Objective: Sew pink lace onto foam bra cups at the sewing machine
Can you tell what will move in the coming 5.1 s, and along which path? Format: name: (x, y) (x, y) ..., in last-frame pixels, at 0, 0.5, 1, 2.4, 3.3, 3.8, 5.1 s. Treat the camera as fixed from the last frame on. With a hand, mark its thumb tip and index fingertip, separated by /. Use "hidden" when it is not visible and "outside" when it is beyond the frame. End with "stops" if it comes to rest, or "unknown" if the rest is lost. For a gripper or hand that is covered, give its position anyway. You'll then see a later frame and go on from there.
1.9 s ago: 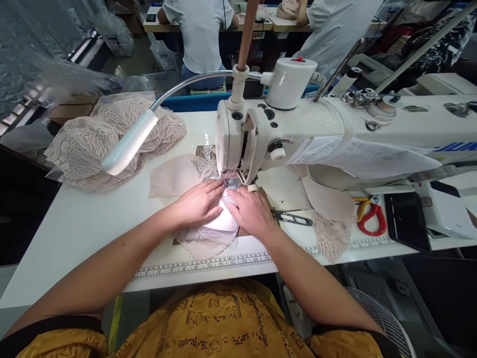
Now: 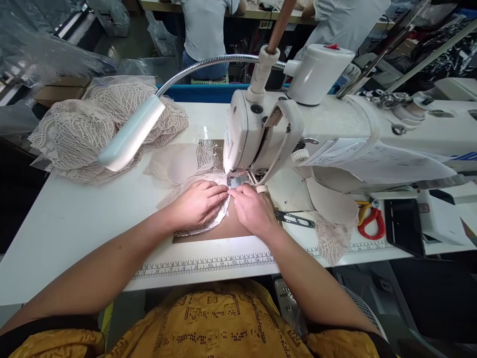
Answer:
pink foam bra cup with lace: (207, 210) (206, 207) (204, 193) (202, 183) stops
left hand: (221, 207)/(230, 195) (221, 201)/(230, 193) (221, 197)/(228, 186) (219, 207)/(227, 193) (217, 210)/(225, 197) (216, 211)/(225, 200) (219, 208)/(217, 208)
right hand: (238, 199)/(227, 193) (237, 197)/(228, 192) (238, 199)/(227, 193) (239, 202)/(226, 196) (240, 204)/(227, 197) (236, 208)/(224, 208) (228, 208)/(224, 206)

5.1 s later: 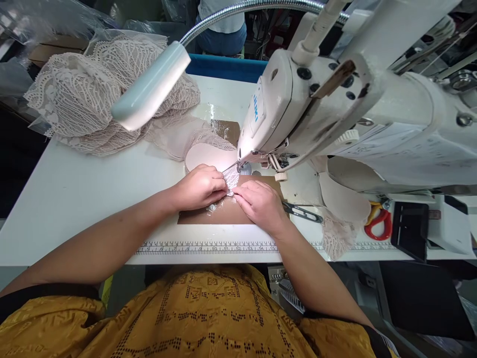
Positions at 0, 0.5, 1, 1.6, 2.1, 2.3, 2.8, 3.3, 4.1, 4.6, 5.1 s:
pink foam bra cup with lace: (211, 163) (210, 163) (211, 163) (211, 162) (211, 160) (212, 158) (211, 156) (210, 151) (212, 170) (212, 174) (213, 178)
left hand: (228, 193)/(224, 193) (230, 190)/(223, 195) (228, 192)/(226, 195) (225, 200)/(228, 199) (231, 186)/(238, 178) (230, 186)/(239, 178) (228, 184)/(239, 178) (230, 180)/(238, 175) (225, 190)/(216, 175) (228, 195)/(222, 202) (232, 202)/(225, 192)
right hand: (237, 194)/(232, 192) (234, 193)/(231, 192) (234, 195)/(232, 200) (245, 201)/(232, 200) (245, 202)/(236, 202) (244, 201)/(236, 202) (248, 193)/(237, 191) (250, 188)/(238, 178) (252, 185)/(241, 177) (252, 187)/(240, 180) (239, 184)/(236, 190)

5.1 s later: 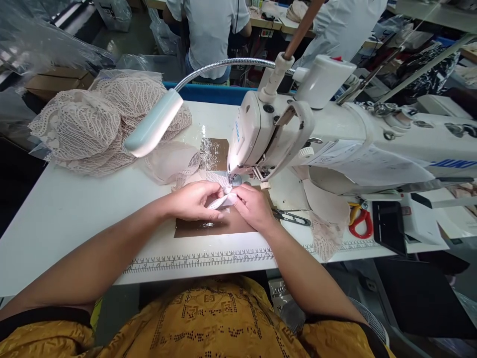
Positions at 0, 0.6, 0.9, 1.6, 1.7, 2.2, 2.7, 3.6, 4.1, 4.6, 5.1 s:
pink foam bra cup with lace: (206, 191) (207, 190) (206, 187) (204, 181) (204, 179) (202, 176) (199, 173) (195, 169) (211, 230) (203, 227) (205, 238)
black thread snips: (292, 218) (292, 218) (292, 218) (292, 218) (292, 218) (292, 218) (292, 218) (292, 218) (281, 217) (281, 208) (239, 204)
left hand: (225, 212)/(218, 203) (222, 206)/(227, 196) (225, 208)/(230, 190) (221, 196)/(229, 187) (221, 194)/(228, 185) (222, 193)/(228, 187) (219, 187)/(226, 182) (217, 188)/(217, 176) (212, 240)/(227, 224) (213, 203)/(213, 195) (216, 211)/(215, 209)
right hand: (231, 195)/(229, 201) (233, 207)/(232, 212) (233, 207)/(230, 210) (232, 206)/(226, 199) (232, 206)/(226, 197) (231, 205)/(226, 197) (229, 205)/(225, 192) (225, 204)/(223, 191) (283, 221)/(276, 209) (289, 218)/(277, 203) (221, 212)/(222, 209)

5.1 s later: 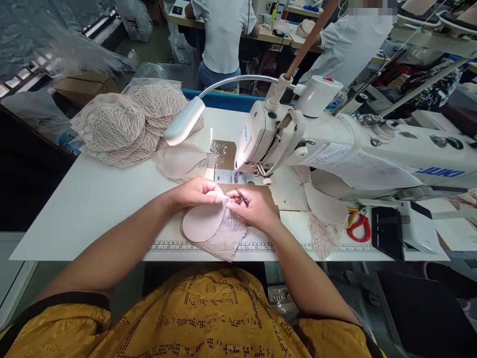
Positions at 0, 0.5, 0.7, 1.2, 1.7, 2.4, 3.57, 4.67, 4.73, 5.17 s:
pink foam bra cup with lace: (212, 225) (214, 227) (214, 227) (211, 231) (211, 233) (219, 234) (217, 239) (248, 233) (247, 234) (244, 230)
pink foam bra cup with lace: (183, 161) (183, 161) (183, 161) (183, 161) (183, 161) (183, 161) (183, 161) (187, 208) (189, 208) (191, 223)
black thread snips: (243, 198) (241, 200) (240, 192) (233, 203) (231, 200) (240, 205) (229, 206) (243, 198) (235, 196) (225, 195)
left hand: (223, 201)/(221, 201) (227, 203)/(220, 203) (226, 204)/(225, 205) (227, 207)/(208, 212) (226, 209)/(218, 215) (205, 201)/(207, 197) (229, 211)/(219, 219) (210, 183)/(207, 186) (210, 183)/(207, 186) (215, 204)/(217, 196)
right hand: (227, 203)/(228, 201) (228, 197)/(228, 204) (239, 192)/(231, 190) (227, 206)/(224, 204) (223, 204)/(223, 193) (229, 206)/(227, 210) (224, 210)/(222, 209) (229, 205)/(226, 193) (221, 203)/(219, 189) (214, 197)/(217, 205)

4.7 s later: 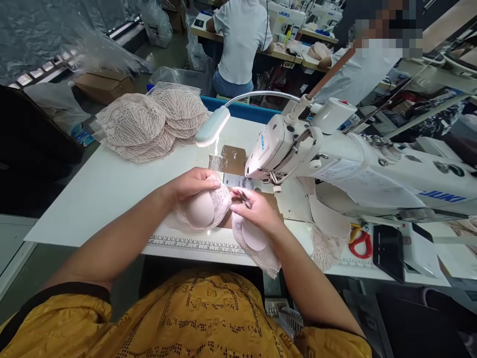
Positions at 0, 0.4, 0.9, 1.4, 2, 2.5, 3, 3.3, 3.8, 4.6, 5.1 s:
pink foam bra cup with lace: (203, 207) (203, 222) (205, 223) (206, 224) (199, 217) (204, 221) (204, 218) (206, 219) (208, 220) (212, 222) (211, 223)
black thread snips: (245, 200) (236, 198) (243, 196) (236, 201) (234, 208) (240, 198) (239, 195) (236, 199) (244, 194) (242, 192) (234, 200)
left hand: (223, 185)/(219, 188) (225, 206)/(227, 199) (230, 203)/(228, 206) (232, 204)/(227, 210) (207, 197)/(205, 198) (228, 203)/(221, 201) (230, 199)/(225, 204) (231, 200)/(224, 205) (234, 202)/(225, 206) (231, 202)/(231, 204) (232, 203)/(229, 208)
right hand: (232, 206)/(230, 193) (226, 199)/(226, 208) (239, 199)/(233, 194) (232, 200)/(230, 201) (228, 207)/(232, 215) (230, 200)/(231, 206) (239, 195)/(231, 192) (231, 202)/(228, 197) (236, 196)/(234, 192) (242, 192)/(237, 192) (231, 204)/(229, 201)

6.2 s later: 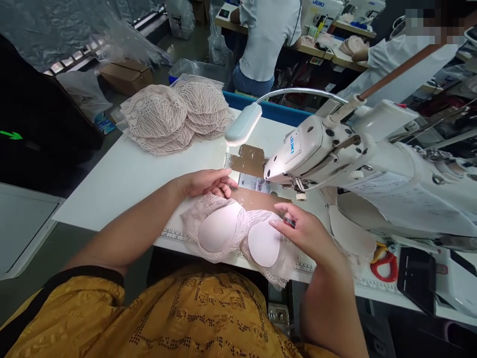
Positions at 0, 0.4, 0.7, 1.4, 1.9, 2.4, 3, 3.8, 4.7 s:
pink foam bra cup with lace: (267, 246) (267, 249) (250, 244) (174, 36) hidden hidden hidden hidden hidden
pink foam bra cup with lace: (217, 228) (214, 242) (191, 256) (96, 30) hidden hidden hidden hidden hidden
black thread snips: (288, 221) (281, 226) (276, 224) (210, 67) (292, 171) (342, 235) (340, 262) (329, 257) (317, 317)
bunch of foam cups and loose pink lace: (352, 239) (352, 239) (352, 239) (352, 239) (352, 239) (372, 266) (329, 307) (335, 279) outside
left hand: (234, 168)/(237, 188) (229, 213)/(222, 211) (207, 242)/(206, 231) (114, 60)/(117, 59) (176, 125)/(172, 99) (197, 190)/(205, 172) (245, 220)/(242, 214) (237, 202)/(226, 185) (309, 298)/(294, 283)
right hand: (271, 219)/(273, 209) (271, 224)/(274, 228) (261, 224)/(260, 206) (199, 70)/(192, 64) (231, 178)/(217, 171) (343, 236)/(342, 232) (322, 258)/(314, 254) (319, 252)/(311, 247) (303, 326)/(298, 326)

